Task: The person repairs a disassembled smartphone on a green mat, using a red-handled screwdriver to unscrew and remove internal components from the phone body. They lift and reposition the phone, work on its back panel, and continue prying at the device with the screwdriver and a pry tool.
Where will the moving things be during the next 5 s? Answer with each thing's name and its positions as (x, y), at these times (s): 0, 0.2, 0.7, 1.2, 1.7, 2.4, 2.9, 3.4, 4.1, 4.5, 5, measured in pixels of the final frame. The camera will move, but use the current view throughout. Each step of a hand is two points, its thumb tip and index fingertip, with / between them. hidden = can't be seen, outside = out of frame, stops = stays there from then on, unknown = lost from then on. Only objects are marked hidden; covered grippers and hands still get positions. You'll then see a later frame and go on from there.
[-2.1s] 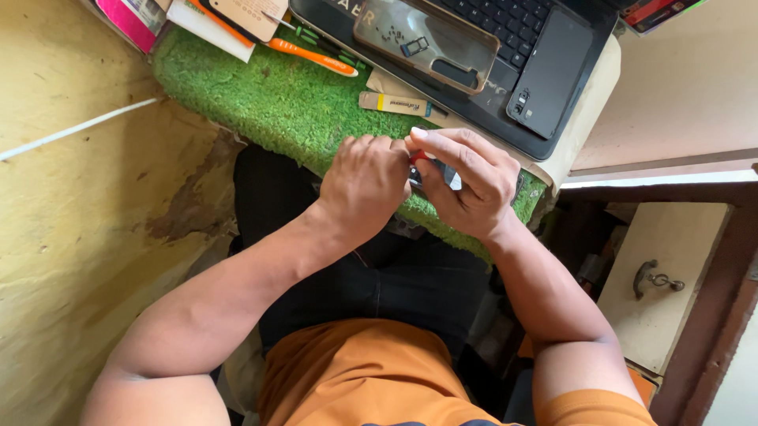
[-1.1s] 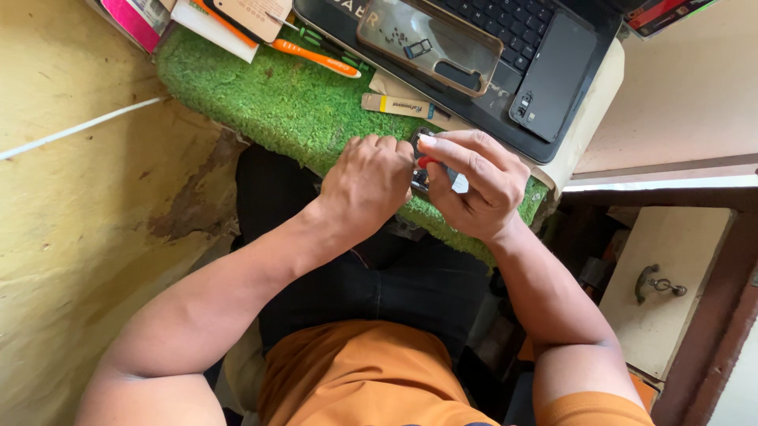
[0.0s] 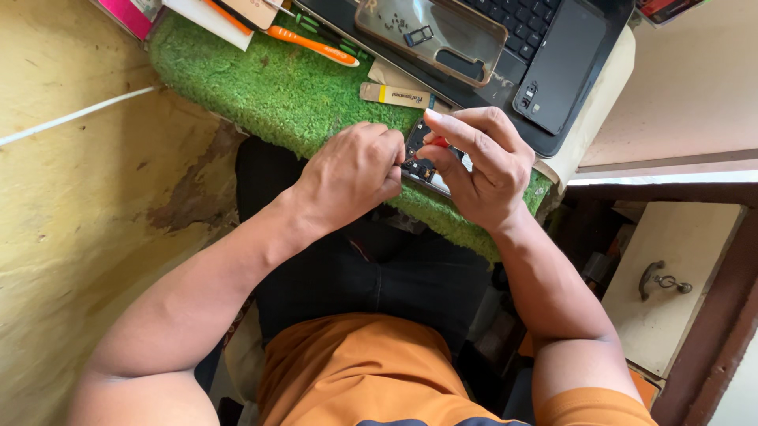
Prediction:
red-handled screwdriver: (436, 142) (449, 140) (479, 122) (480, 121) (497, 118) (499, 125) (463, 129) (439, 143) (437, 143) (440, 137) (436, 144)
left hand: (394, 164)/(389, 159) (396, 155)/(393, 153) (393, 149)/(391, 163) (385, 157)/(386, 154) (386, 12)/(384, 14) (378, 11)/(374, 17) (387, 76)/(384, 78) (404, 155)/(398, 141) (403, 182)/(410, 135) outside/(301, 405) unknown
right hand: (420, 148)/(432, 113) (436, 144)/(452, 107) (480, 116)/(506, 83) (478, 115)/(505, 80) (508, 107)/(539, 76) (503, 113)/(530, 79) (449, 127)/(465, 93) (439, 138)/(432, 111) (445, 133)/(433, 113) (440, 139)/(441, 99) (427, 148)/(435, 111)

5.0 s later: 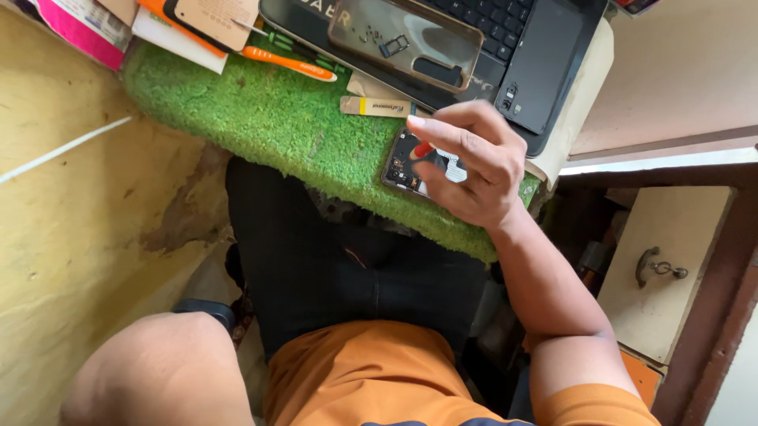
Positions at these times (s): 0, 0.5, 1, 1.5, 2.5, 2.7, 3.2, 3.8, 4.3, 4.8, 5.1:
red-handled screwdriver: (422, 149) (430, 143) (429, 140) (431, 141) (432, 143) (444, 136) (482, 132) (504, 122) (483, 121) hidden hidden
right hand: (414, 153)/(417, 117) (410, 150)/(419, 112) (426, 141)/(425, 109) (428, 139)/(430, 111) (414, 152)/(429, 117) (433, 143)/(453, 112) (480, 133)/(510, 107) (507, 119)/(539, 90) (488, 114)/(507, 87) (456, 223)/(475, 154) (474, 209)/(484, 159)

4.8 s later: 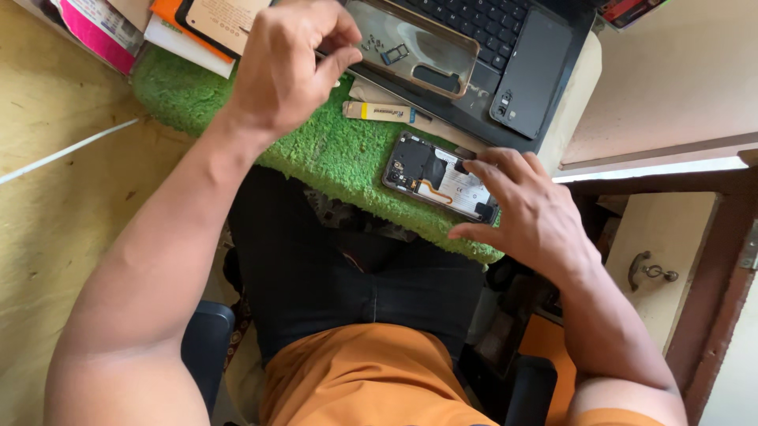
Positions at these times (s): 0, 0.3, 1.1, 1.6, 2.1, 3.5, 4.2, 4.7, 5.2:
opened smartphone: (442, 178) (445, 178) (476, 164) (470, 175) (486, 136) (349, 170) (351, 173) stops
red-handled screwdriver: hidden hidden (562, 227) (555, 227) hidden (458, 137) (443, 166) (426, 164) (455, 37)
left hand: (355, 50)/(353, 45) (381, 108)/(377, 103) (384, 143)/(379, 134) (379, 142)/(376, 132) (388, 140)/(387, 129) (350, 123)/(405, 120) (361, 131)/(413, 122) (366, 131)/(415, 125) (367, 129)/(413, 118)
right hand: (452, 227)/(471, 160) (470, 214)/(479, 166) (516, 173)/(517, 154) (509, 185)/(505, 174) (518, 173)/(522, 159) (454, 140)/(472, 109) (413, 168)/(412, 155) (410, 171)/(416, 159) (431, 63)/(434, 55)

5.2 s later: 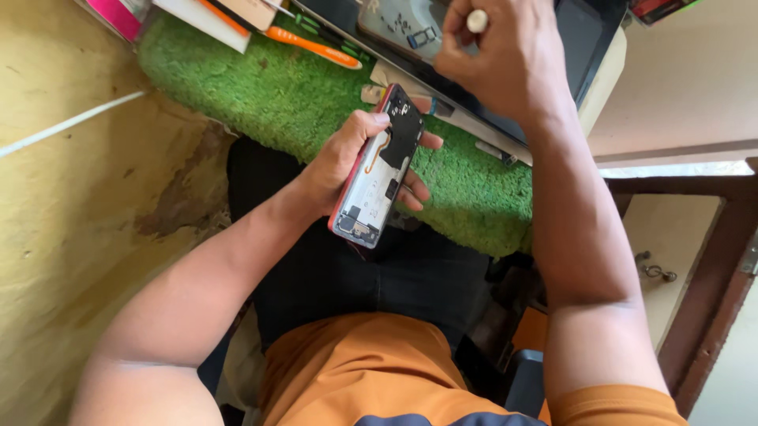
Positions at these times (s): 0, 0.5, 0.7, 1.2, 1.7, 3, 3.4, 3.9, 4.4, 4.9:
opened smartphone: (377, 166) (376, 163) (374, 163) (376, 166) (376, 168) (379, 167) (376, 166) (375, 173) (378, 171) (399, 177)
red-handled screwdriver: (477, 22) (498, 24) (476, 117) (459, 124) (462, 122) (474, 128) (474, 147) (472, 155) (501, 133) (516, 144)
left hand: (380, 115)/(426, 106) (376, 111)/(426, 103) (376, 112)/(430, 103) (382, 113)/(436, 108) (383, 118)/(433, 106) (384, 118)/(433, 100) (380, 117)/(431, 98) (383, 130)/(437, 112) (381, 124)/(431, 110) (434, 168)/(441, 137)
right hand: (450, 49)/(454, 41) (466, 45)/(469, 43) (441, 123)/(450, 111) (433, 135)/(442, 124) (431, 131)/(439, 120) (444, 128)/(445, 116) (433, 139)/(432, 126) (435, 150)/(439, 136) (473, 143)/(483, 90) (509, 145)/(535, 109)

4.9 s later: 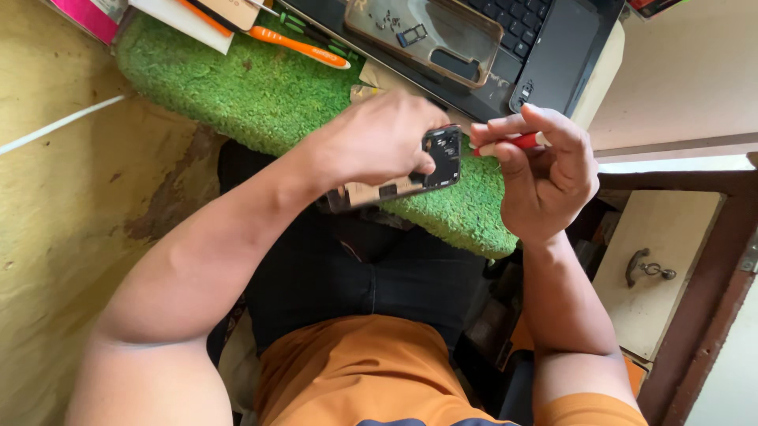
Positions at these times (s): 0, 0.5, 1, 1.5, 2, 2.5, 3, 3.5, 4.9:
opened smartphone: (393, 178) (391, 154) stops
red-handled screwdriver: (512, 143) (498, 166) (492, 171) (488, 174) (482, 182) (469, 178) (475, 180) (471, 183) (487, 178)
left hand: (430, 167)/(436, 136) (429, 180)/(432, 164) (430, 190)/(427, 175) (431, 185)/(429, 176) (433, 189)/(431, 180) (423, 187)/(430, 169) (429, 186)/(431, 171) (429, 182)/(430, 171) (428, 178)/(438, 169)
right hand: (504, 144)/(530, 107) (488, 168)/(510, 130) (484, 173)/(497, 138) (486, 177)/(494, 141) (480, 189)/(487, 158) (473, 177)/(469, 163) (452, 190)/(479, 165) (471, 197)/(472, 164) (479, 178)/(499, 151)

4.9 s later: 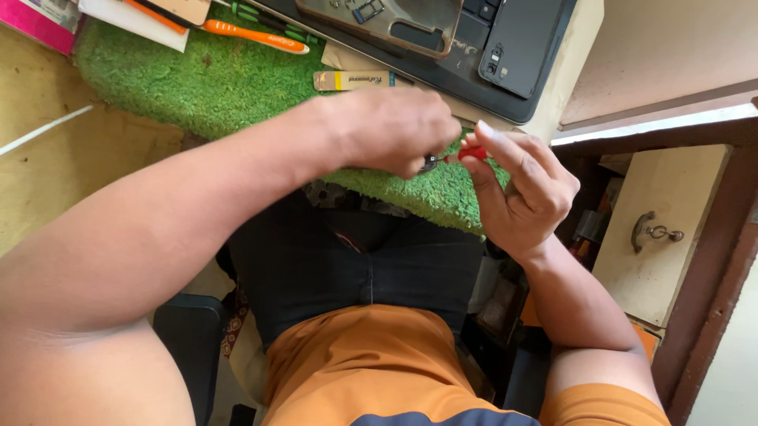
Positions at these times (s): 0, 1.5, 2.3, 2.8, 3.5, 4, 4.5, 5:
opened smartphone: (428, 162) (428, 162) (428, 162) (370, 140) (386, 131) (375, 99) (356, 86) (349, 93)
red-handled screwdriver: (470, 153) (454, 171) (484, 170) (490, 122) (446, 127) (462, 114) (465, 92) (446, 135)
left hand: (417, 160)/(426, 150) (420, 156)/(415, 153) (411, 159)/(405, 150) (339, 183)/(341, 96) (364, 99)/(345, 99) (346, 92)/(332, 70) (348, 146)/(309, 69) (340, 153)/(300, 88)
right hand: (463, 154)/(478, 123) (468, 179)/(464, 168) (494, 176)/(502, 149) (490, 134)/(506, 104) (464, 129)/(449, 96) (450, 123)/(451, 89) (466, 103)/(470, 87) (449, 137)/(449, 128)

